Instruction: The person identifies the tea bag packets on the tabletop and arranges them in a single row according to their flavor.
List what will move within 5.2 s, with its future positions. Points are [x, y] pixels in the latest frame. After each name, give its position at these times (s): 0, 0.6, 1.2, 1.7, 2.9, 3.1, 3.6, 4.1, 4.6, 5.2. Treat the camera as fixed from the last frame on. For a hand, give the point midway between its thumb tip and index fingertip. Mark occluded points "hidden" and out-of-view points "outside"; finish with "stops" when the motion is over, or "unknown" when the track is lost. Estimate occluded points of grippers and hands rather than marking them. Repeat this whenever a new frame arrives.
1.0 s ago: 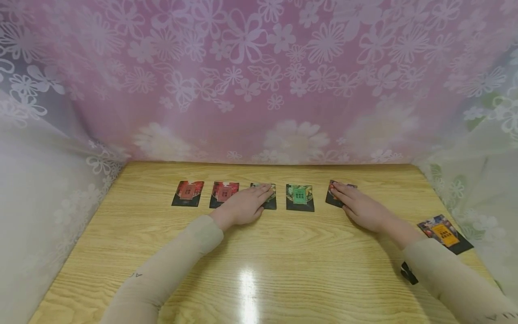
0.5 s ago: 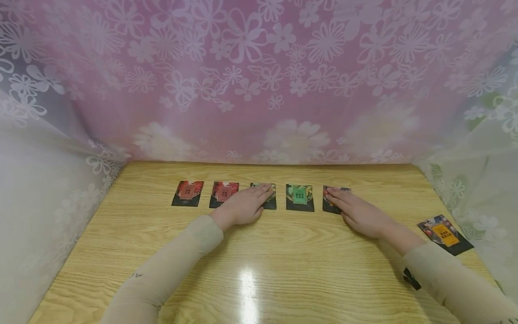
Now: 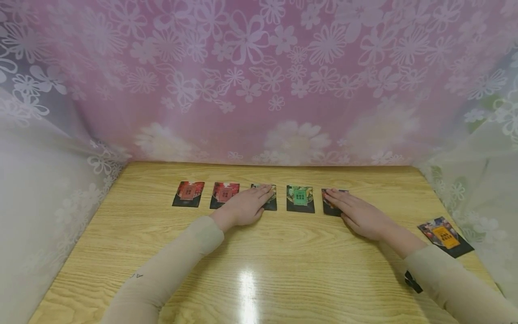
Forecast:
orange and black tea packet: [445, 238] [445, 238] [445, 238] hidden [423, 226] [413, 220] [390, 209] [373, 201] stops
right hand: [336, 203] [338, 203] [361, 206] [414, 209] [422, 224] [412, 219] [389, 208] [375, 200] [379, 200] [375, 200]

